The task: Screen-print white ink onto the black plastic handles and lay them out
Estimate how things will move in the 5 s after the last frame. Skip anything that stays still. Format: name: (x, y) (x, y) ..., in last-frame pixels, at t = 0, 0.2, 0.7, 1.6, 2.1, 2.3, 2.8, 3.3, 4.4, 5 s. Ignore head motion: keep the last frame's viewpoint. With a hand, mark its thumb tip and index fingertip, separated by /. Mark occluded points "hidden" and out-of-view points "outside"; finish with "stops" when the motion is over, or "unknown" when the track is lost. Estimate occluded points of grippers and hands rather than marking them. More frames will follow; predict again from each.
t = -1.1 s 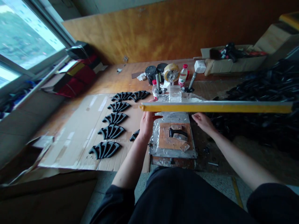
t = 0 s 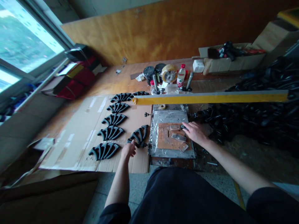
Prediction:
screen-printing frame with yellow edge: (194, 98) (194, 98) (183, 132) (180, 132) (184, 131) (193, 110) (192, 101) stops
ink-covered squeegee: (172, 90) (172, 90) (172, 90) (173, 135) (172, 92) stops
black plastic handle: (185, 128) (174, 131) hidden hidden hidden (175, 133) (160, 140) (130, 148) (121, 140) hidden
fanned bunch of black plastic handles: (140, 134) (140, 134) (140, 134) (140, 134) (140, 134) (140, 134) (140, 134) (140, 134) (122, 128) (131, 104)
left hand: (136, 139)/(137, 144) (141, 122)/(144, 126) (151, 128)/(156, 127) (159, 136)/(157, 132) (149, 125)/(156, 125) (141, 106)/(153, 105) (164, 139)/(171, 143) (134, 145)/(136, 151) (140, 136)/(138, 135) (141, 110)/(140, 110)
right hand: (184, 129)/(183, 123) (168, 137)/(167, 129) (201, 114)/(198, 112) (180, 134)/(173, 135) (191, 100)/(190, 94) (194, 113)/(195, 115) (168, 141)/(169, 141) (165, 134)/(164, 136) (138, 133)/(141, 133) (139, 109)/(143, 111)

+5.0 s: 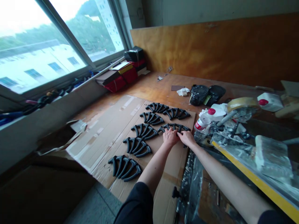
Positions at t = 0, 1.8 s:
screen-printing frame with yellow edge: (262, 169) (270, 183)
fanned bunch of black plastic handles: (174, 128) (266, 180)
left hand: (180, 136)/(177, 134) (238, 188)/(240, 175)
right hand: (178, 133)/(180, 135) outside

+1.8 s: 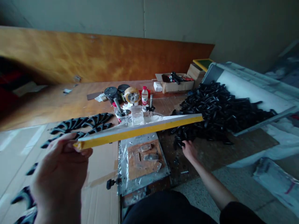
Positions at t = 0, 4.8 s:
screen-printing frame with yellow edge: (143, 128) (150, 115)
black plastic handle: (180, 144) (150, 151)

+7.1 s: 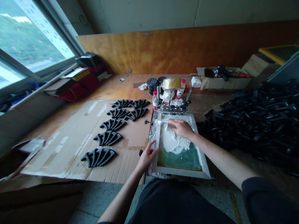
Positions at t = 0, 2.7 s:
ink-covered squeegee: (171, 126) (172, 115)
left hand: (158, 148)/(155, 141) (152, 131)/(156, 131)

